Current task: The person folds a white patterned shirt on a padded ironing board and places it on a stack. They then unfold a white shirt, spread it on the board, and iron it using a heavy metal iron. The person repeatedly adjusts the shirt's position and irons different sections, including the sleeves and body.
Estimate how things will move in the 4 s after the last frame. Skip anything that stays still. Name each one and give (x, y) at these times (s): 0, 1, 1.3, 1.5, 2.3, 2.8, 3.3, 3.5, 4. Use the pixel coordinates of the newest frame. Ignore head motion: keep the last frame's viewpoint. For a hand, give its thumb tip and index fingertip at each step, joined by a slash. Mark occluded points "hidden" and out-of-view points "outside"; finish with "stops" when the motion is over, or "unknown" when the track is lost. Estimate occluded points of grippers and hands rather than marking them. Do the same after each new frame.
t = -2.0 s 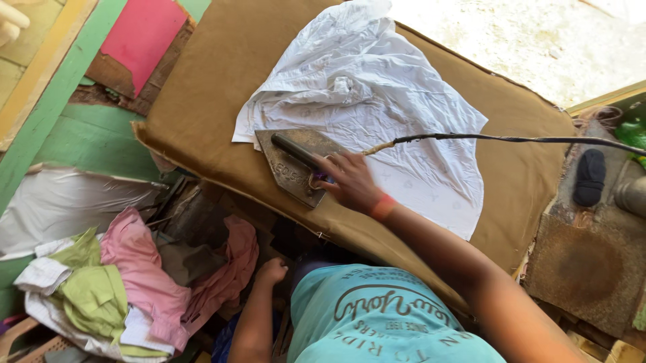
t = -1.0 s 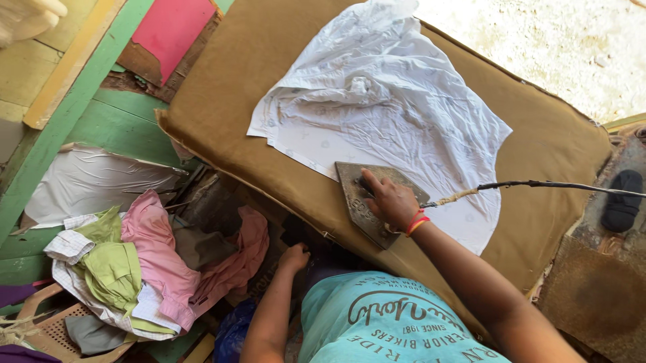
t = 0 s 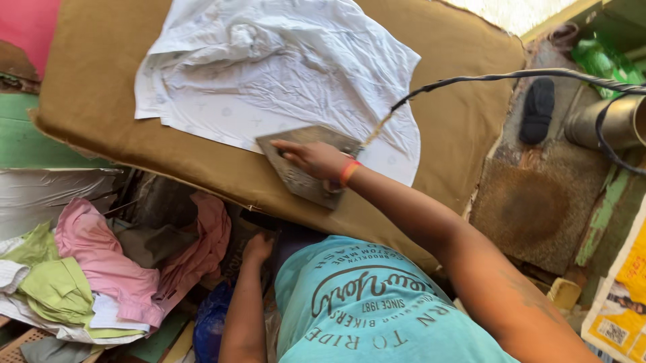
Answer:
heavy metal iron: (310, 163) (376, 194) (399, 200) (409, 197) (340, 190) (391, 200) (486, 190) (509, 190) (483, 193)
white patterned shirt: (278, 73) (278, 73) (278, 73) (278, 73) (278, 73) (278, 73) (278, 73) (278, 73) (232, 64)
left hand: (273, 238)/(266, 232) (253, 233)/(253, 233) (275, 182)/(261, 165) (241, 154)/(224, 140) (262, 250)/(256, 255) (262, 215)/(255, 215) (243, 233)/(237, 228) (169, 191)/(167, 189) (177, 57)/(180, 36)
right hand: (289, 159)/(275, 142) (374, 192)/(370, 171) (404, 195)/(403, 176) (406, 190)/(416, 202) (323, 190)/(321, 164) (390, 197)/(387, 176) (494, 181)/(496, 162) (513, 178)/(518, 162) (360, 205)/(363, 206)

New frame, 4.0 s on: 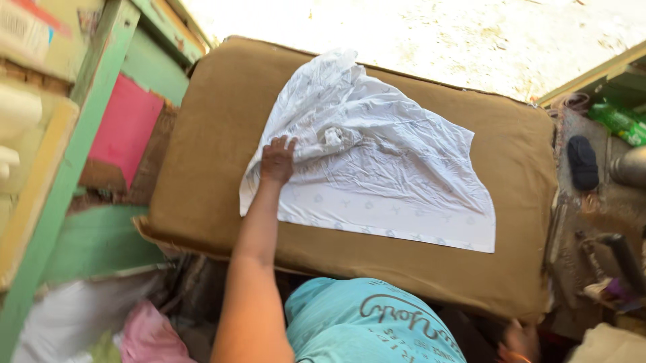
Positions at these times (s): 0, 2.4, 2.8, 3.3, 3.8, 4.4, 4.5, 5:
white patterned shirt: (363, 161) (189, 327) (308, 247) (310, 226) (317, 227) (308, 219) (310, 226) (314, 232)
right hand: (472, 275)/(472, 276) (379, 266)/(374, 262) (478, 309)/(478, 321) (497, 259)/(500, 269) (499, 259)/(507, 266) (452, 260)/(481, 246) (473, 269)/(500, 255) (528, 265)/(551, 244)

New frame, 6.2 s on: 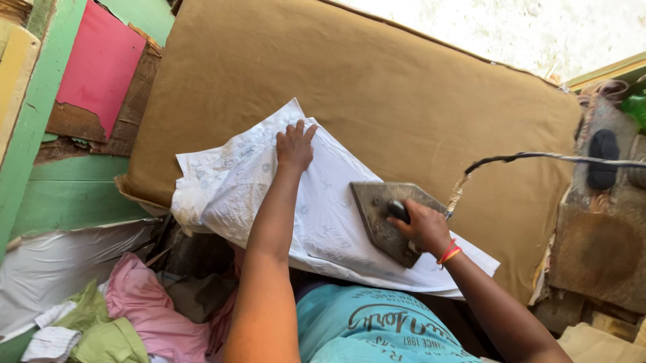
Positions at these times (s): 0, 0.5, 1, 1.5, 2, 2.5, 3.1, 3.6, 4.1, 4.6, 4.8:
heavy metal iron: (398, 218) (355, 171) (321, 142) (315, 134) (319, 137) (362, 182) (353, 172) (360, 182) (363, 187) (393, 218) (400, 220)
white patterned shirt: (313, 207) (300, 194) (292, 188) (301, 201) (292, 199) (296, 201) (297, 191) (293, 200) (287, 203) (306, 207) (315, 205)
left hand: (308, 148)/(313, 127) (276, 145)/(287, 109) (272, 144)/(279, 102) (267, 143)/(260, 103) (338, 259)/(337, 246) (342, 259)/(336, 257) (380, 286)/(374, 282) (361, 172)/(365, 168) (375, 187)/(376, 184) (402, 218)/(402, 213) (407, 222)/(408, 217)
right hand: (390, 222)/(402, 208) (342, 167)/(355, 155) (303, 135)/(319, 127) (297, 123)/(315, 116) (307, 120)/(306, 96) (352, 173)/(352, 149) (438, 264)/(447, 242) (439, 266)/(449, 242) (456, 264)/(457, 251) (465, 262)/(474, 260) (465, 268)/(464, 268)

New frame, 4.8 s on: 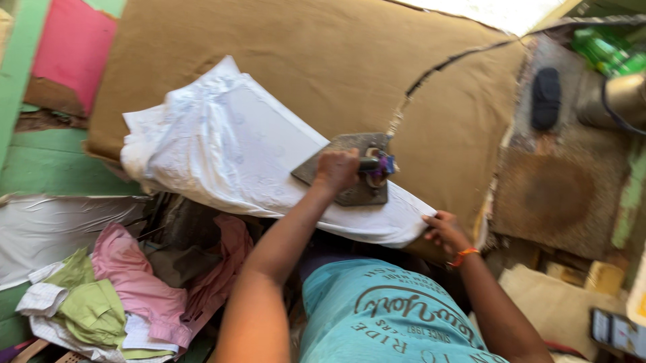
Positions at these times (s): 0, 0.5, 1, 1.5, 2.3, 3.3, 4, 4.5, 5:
heavy metal iron: (346, 168) (376, 185) (404, 199) (415, 192) (420, 187) hidden (504, 196) stops
white patterned shirt: (257, 156) (270, 152) (252, 160) (256, 159) (262, 162) (257, 165) (251, 176) (356, 225) (256, 132)
left hand: (350, 168)/(349, 162) (378, 190)/(379, 182) (422, 199)/(420, 195) (377, 242)/(386, 229) (317, 261)/(313, 256) (132, 167)/(128, 167) (209, 208)/(207, 203) (226, 200)/(229, 197) (9, 67)/(10, 79)
right hand: (424, 217)/(425, 218) (435, 223)/(433, 230) (466, 226)/(463, 228) (413, 187)/(420, 171) (422, 174)/(415, 157) (481, 169)/(489, 169) (212, 217)/(218, 208) (434, 254)/(445, 238) unknown

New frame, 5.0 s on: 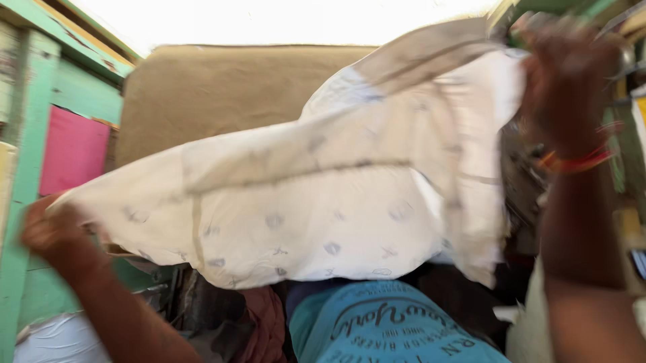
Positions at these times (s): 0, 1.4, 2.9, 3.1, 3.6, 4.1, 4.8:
white patterned shirt: (323, 187) (333, 191) (301, 63) (325, 94) (322, 149) (319, 146) (324, 143)
left hand: (95, 205)/(97, 216) (167, 215)/(178, 216) outside (93, 162)/(105, 173) (217, 209)/(215, 203) (248, 233)/(243, 213) (253, 222)/(252, 217)

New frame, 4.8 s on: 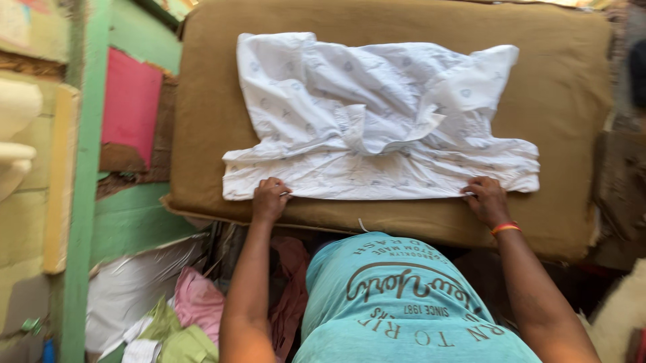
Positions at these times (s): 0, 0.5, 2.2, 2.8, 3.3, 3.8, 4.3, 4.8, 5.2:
white patterned shirt: (376, 123) (391, 79) outside (386, 108) (402, 104) (388, 96) (390, 82) (389, 88) (386, 92)
left hand: (289, 195)/(290, 190) (239, 69)/(239, 76) (108, 200)/(109, 209) (452, 223)/(451, 224) (502, 127)/(505, 113) (505, 67)/(505, 64) (473, 56)/(474, 44) (466, 61)/(466, 31) (520, 95)/(503, 65)
right hand: (467, 196)/(465, 191) (627, 38)/(614, 52) outside (522, 32)/(507, 32) (497, 83)/(505, 56) (509, 79)/(509, 63) (514, 76)/(526, 56) (505, 71)/(524, 50) (641, 123)/outside

